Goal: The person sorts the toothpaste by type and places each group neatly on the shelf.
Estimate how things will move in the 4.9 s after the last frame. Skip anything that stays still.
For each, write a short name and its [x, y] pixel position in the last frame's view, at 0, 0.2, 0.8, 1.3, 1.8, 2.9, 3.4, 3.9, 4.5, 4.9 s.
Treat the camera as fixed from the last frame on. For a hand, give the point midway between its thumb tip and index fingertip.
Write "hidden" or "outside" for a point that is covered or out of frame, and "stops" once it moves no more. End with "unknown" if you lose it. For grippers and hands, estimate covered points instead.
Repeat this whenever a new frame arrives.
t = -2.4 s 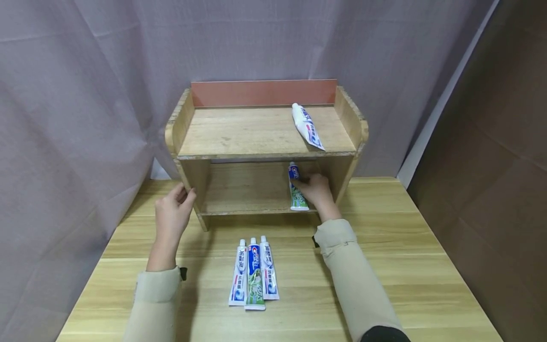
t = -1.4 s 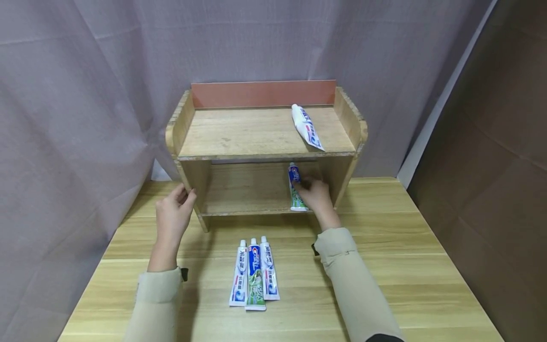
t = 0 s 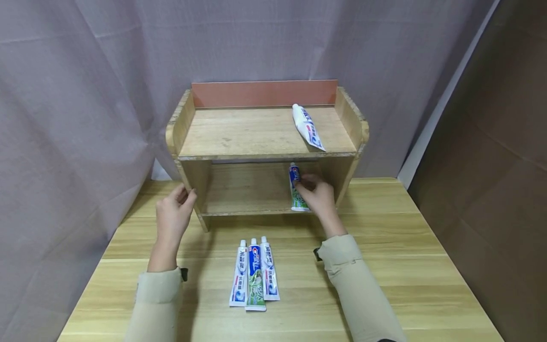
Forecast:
right hand: [307, 180] [307, 181] [306, 181] [308, 181] [308, 185] [308, 189] [308, 192] [310, 194] stops

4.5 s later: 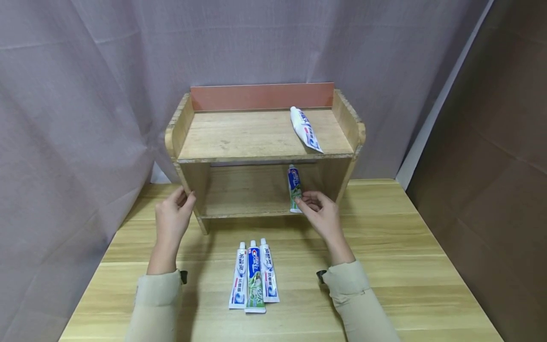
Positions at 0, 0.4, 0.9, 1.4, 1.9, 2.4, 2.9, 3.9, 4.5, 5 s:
right hand: [309, 198] [309, 198] [309, 200] [309, 202] [308, 205] [307, 208] [304, 213] [287, 226] [282, 232] [277, 240]

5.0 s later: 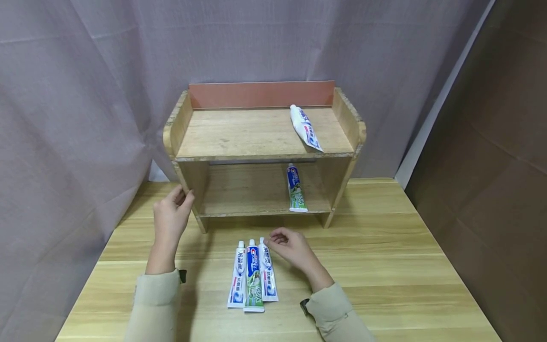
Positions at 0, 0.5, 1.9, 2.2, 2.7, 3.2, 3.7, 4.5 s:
right hand: [277, 239] [274, 245] [274, 261] stops

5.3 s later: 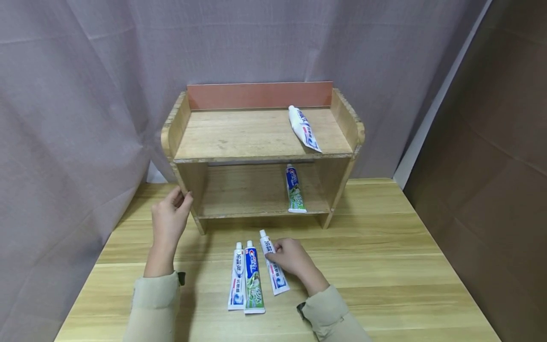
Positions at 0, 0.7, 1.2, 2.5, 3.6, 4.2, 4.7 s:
white toothpaste tube with blue lettering: [273, 263] [275, 260] [274, 257] [273, 250] [272, 243] [272, 239] [272, 238]
right hand: [278, 255] [280, 251] [279, 248] [279, 241] [279, 235] [279, 230] [278, 230]

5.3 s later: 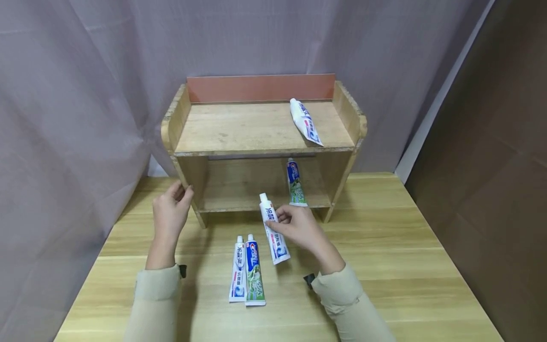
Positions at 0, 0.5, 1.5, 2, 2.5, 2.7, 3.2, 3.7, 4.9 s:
white toothpaste tube with blue lettering: [273, 230] [273, 227] [272, 223] [272, 221] [271, 218] [270, 217] [269, 211] [265, 200] [259, 166]
right hand: [280, 223] [279, 219] [279, 215] [278, 213] [278, 210] [277, 209] [276, 204] [271, 192] [266, 158]

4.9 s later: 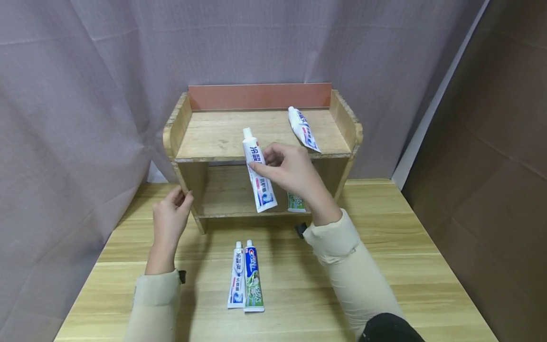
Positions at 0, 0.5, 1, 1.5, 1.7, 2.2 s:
white toothpaste tube with blue lettering: [258, 171] [257, 160] [257, 153] [254, 139] [253, 130] [254, 122]
right hand: [265, 164] [264, 152] [264, 146] [261, 131] [261, 123] [262, 115]

